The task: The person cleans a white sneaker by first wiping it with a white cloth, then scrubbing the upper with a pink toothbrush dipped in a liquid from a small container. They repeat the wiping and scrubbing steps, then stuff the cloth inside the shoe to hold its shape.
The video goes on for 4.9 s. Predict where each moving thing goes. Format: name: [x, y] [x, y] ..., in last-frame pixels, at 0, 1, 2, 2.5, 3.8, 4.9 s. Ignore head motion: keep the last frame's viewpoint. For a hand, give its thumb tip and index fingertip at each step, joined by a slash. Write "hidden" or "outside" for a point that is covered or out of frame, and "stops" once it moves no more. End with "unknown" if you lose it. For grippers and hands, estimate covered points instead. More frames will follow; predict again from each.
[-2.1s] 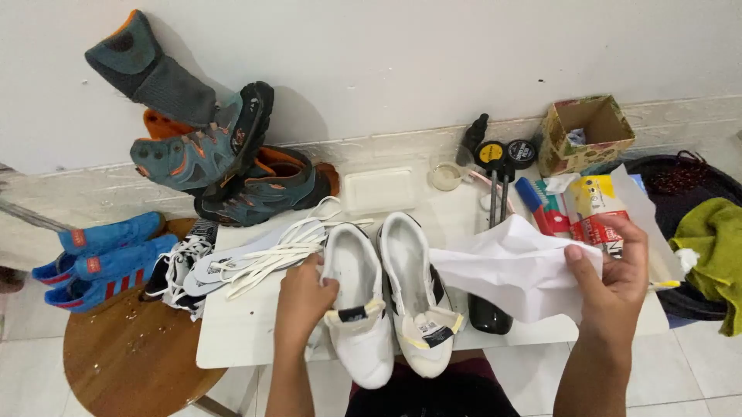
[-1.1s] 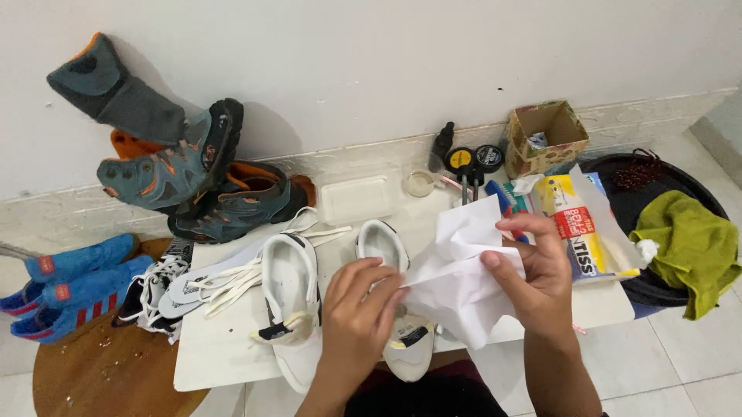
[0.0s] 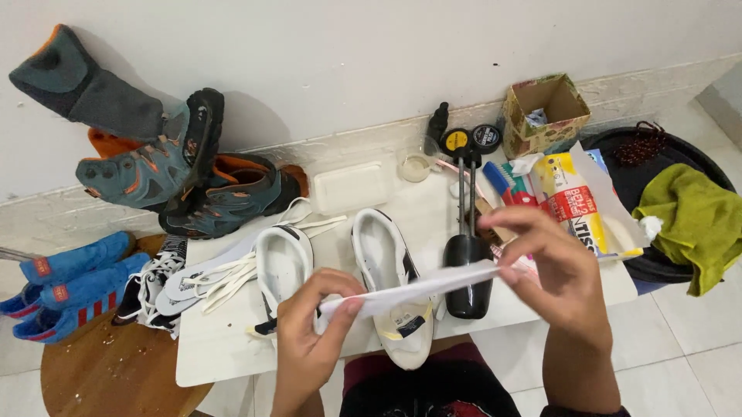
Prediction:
white tissue cloth: [412, 290] [435, 379] [412, 412] [400, 298] [392, 302] [381, 292]
left hand: [357, 295]/[359, 299] [375, 285]/[360, 265] outside/[414, 410] [351, 308]/[347, 294] [327, 319]/[342, 313] [320, 298]/[338, 309]
right hand: [499, 269]/[497, 269] [489, 394]/[463, 411] outside [447, 276]/[443, 264] [453, 273]/[447, 273] [439, 247]/[436, 249]

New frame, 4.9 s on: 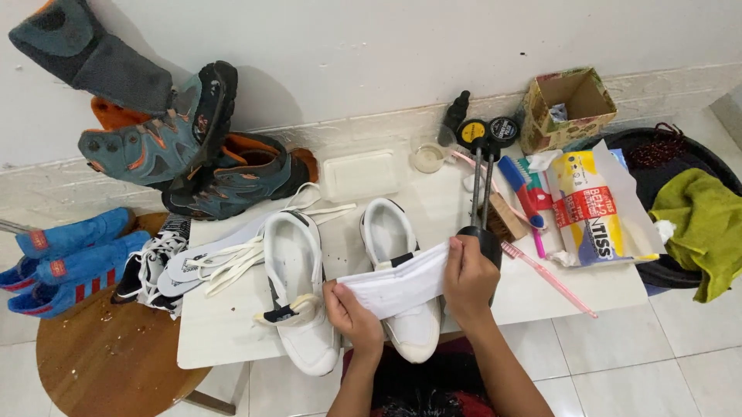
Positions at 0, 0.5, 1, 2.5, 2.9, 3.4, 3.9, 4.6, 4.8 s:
left hand: [334, 287]/[351, 300] [335, 304]/[351, 301] [349, 293]/[357, 294] [381, 279]/[343, 252] [372, 289]/[341, 276] [363, 286]/[372, 281] [407, 297]/[376, 285] [395, 303]/[376, 292] [398, 309]/[375, 295]
right hand: [458, 242]/[453, 244] [466, 250]/[459, 253] [468, 254]/[460, 256] [430, 282]/[433, 259] [438, 259]/[439, 259] [445, 257]/[431, 268] [413, 293]/[437, 259] [416, 299]/[425, 262] [426, 301]/[433, 268]

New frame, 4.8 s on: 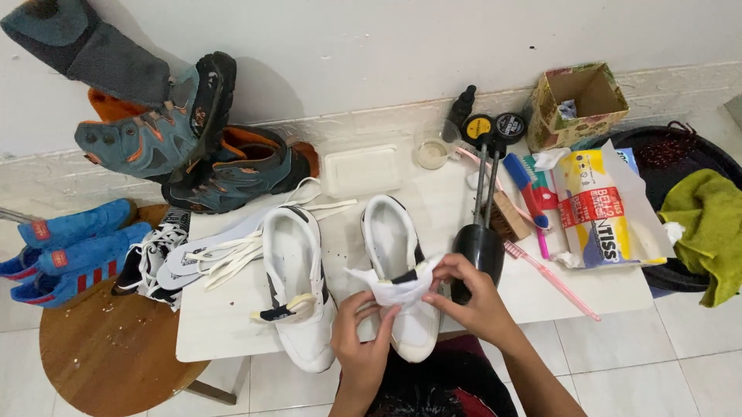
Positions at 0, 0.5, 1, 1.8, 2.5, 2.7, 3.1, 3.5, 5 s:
white tissue cloth: [399, 287] [410, 295] [419, 296] [421, 320] [419, 313] [421, 312] [419, 310] [419, 311] [415, 283]
pink toothbrush: [552, 281] [552, 281] [552, 281] [552, 281] [552, 281] [552, 281] [552, 281] [552, 281] [541, 267]
left hand: [396, 308]/[372, 293] [400, 312]/[379, 296] [404, 316]/[404, 306] [412, 334]/[415, 321] [435, 352]/[435, 326] [430, 338]/[431, 321] [423, 343]/[426, 314] [420, 314]/[416, 304] [415, 302]/[399, 265]
right hand: [424, 301]/[432, 267] [448, 296]/[445, 278] [449, 290]/[435, 290] [433, 363]/[428, 339] [444, 336]/[441, 336] [438, 321]/[441, 324] [438, 324]/[429, 319] [429, 315]/[421, 294] [537, 246]/[548, 245]

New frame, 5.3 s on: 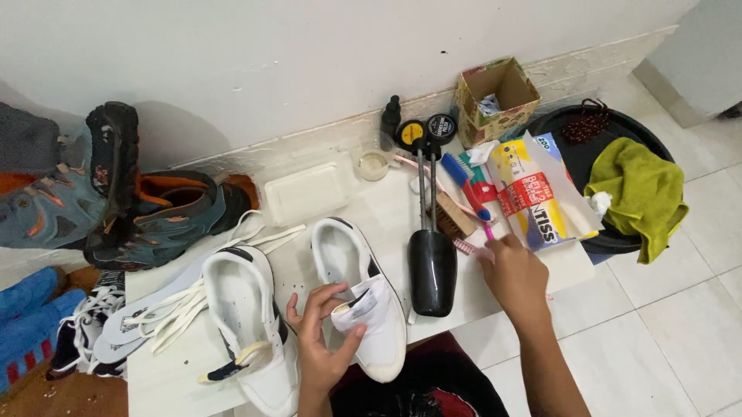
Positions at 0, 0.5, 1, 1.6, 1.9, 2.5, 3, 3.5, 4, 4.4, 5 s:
pink toothbrush: [492, 259] [473, 219] [355, 184] [403, 271] [398, 256] [399, 271] [357, 187] [365, 279] [373, 281] [392, 297] [375, 274]
left hand: [366, 327]/[345, 291] [356, 324]/[347, 297] [353, 317]/[349, 298] [356, 325]/[356, 294] [357, 326]/[359, 303] [352, 328]/[335, 292] [356, 320]/[354, 298] [355, 318]/[351, 299] [356, 323]/[344, 292] [356, 318]/[355, 292] [353, 320]/[346, 280]
right hand: [480, 255]/[484, 252] [496, 250]/[502, 234] [383, 194]/[359, 181] [429, 271]/[412, 263] [421, 258]/[403, 255] [418, 269]/[401, 266] [380, 187]/[356, 180] [409, 254]/[381, 261] [413, 267]/[386, 267] [418, 279]/[407, 286] [410, 258]/[389, 260]

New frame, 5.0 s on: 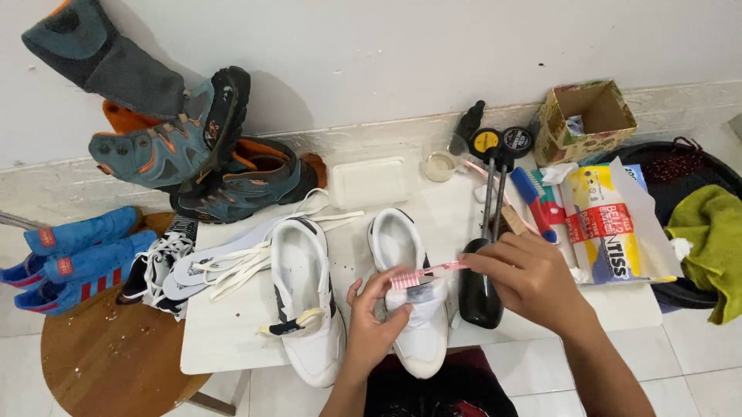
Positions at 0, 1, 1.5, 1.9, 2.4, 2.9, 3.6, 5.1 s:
pink toothbrush: [450, 268] [466, 210] [473, 269] [465, 298] [457, 309] [461, 315] [427, 187] [454, 330]
left hand: [408, 310]/[408, 270] [397, 289]/[398, 289] [394, 285]/[396, 287] [393, 282]/[394, 288] [391, 280]/[396, 284] stops
right hand: [485, 260]/[463, 257] [478, 215]/[470, 210] [487, 266]/[480, 261] [485, 285]/[474, 283] [475, 299]/[467, 304] [484, 305]/[472, 311] [438, 183]/[421, 181] [477, 317]/[460, 321]

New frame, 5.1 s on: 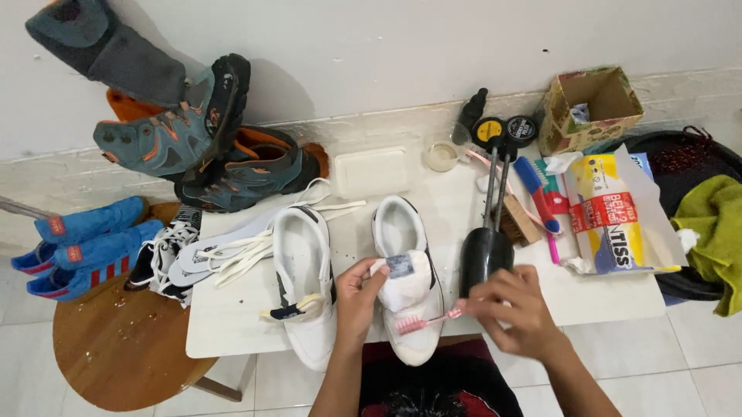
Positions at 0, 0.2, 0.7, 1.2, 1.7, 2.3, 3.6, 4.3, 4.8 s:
white tissue cloth: [405, 279] [405, 279] [406, 280] [407, 282] [404, 282] [406, 283] [412, 288] [427, 325] [423, 325]
pink toothbrush: [452, 315] [439, 312] [463, 259] [424, 176] [458, 202] [436, 309] [474, 304] [418, 172] [463, 290]
left hand: [387, 266]/[393, 266] [387, 267]/[393, 270] [389, 269]/[391, 265] [391, 275]/[396, 269] [380, 267]/[394, 269] [384, 268]/[394, 271] [388, 272]/[401, 278] [417, 372]/[423, 336] [421, 387]/[421, 353]
right hand: [475, 303]/[459, 306] [457, 307]/[442, 307] [497, 264]/[487, 269] [428, 173]/[425, 175] [468, 205]/[473, 213] [464, 299]/[443, 307] [487, 302]/[483, 296] [447, 177]/[430, 179] [484, 292]/[475, 293]

